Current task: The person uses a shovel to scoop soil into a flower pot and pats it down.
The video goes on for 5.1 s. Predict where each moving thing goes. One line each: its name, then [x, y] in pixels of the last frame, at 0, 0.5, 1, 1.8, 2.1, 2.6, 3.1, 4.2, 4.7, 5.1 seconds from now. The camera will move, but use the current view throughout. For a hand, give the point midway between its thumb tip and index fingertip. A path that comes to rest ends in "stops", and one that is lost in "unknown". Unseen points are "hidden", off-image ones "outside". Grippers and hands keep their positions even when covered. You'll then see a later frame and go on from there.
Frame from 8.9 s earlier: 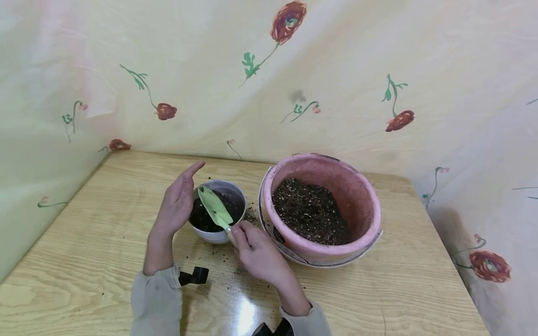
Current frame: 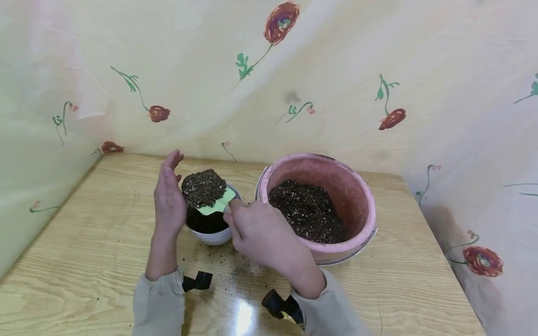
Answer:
green garden trowel with wooden handle: [219, 202] [212, 216] [215, 208] [244, 201] [275, 197] [316, 192] [328, 186] [319, 208] [312, 217] [309, 215]
left hand: [181, 157] [175, 158] [175, 157] [201, 163] [220, 166] [262, 178] [279, 181] stops
right hand: [238, 219] [232, 232] [232, 228] [266, 224] [297, 220] [332, 204] [354, 199] [343, 216] [333, 220] [328, 215]

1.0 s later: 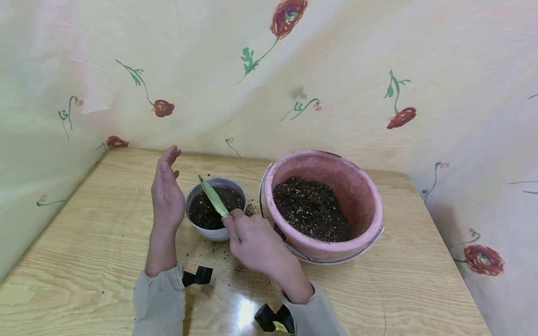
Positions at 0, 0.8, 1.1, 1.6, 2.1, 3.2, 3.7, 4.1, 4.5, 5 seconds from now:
green garden trowel with wooden handle: [219, 204] [249, 198] [280, 195] [321, 190] [334, 184] [324, 206] [317, 215] [314, 213] [312, 205] [319, 199]
left hand: [179, 153] [205, 159] [224, 163] [267, 175] [284, 179] stops
right hand: [236, 225] [271, 222] [302, 218] [338, 202] [360, 197] [348, 214] [338, 218] [333, 213] [331, 207] [339, 203]

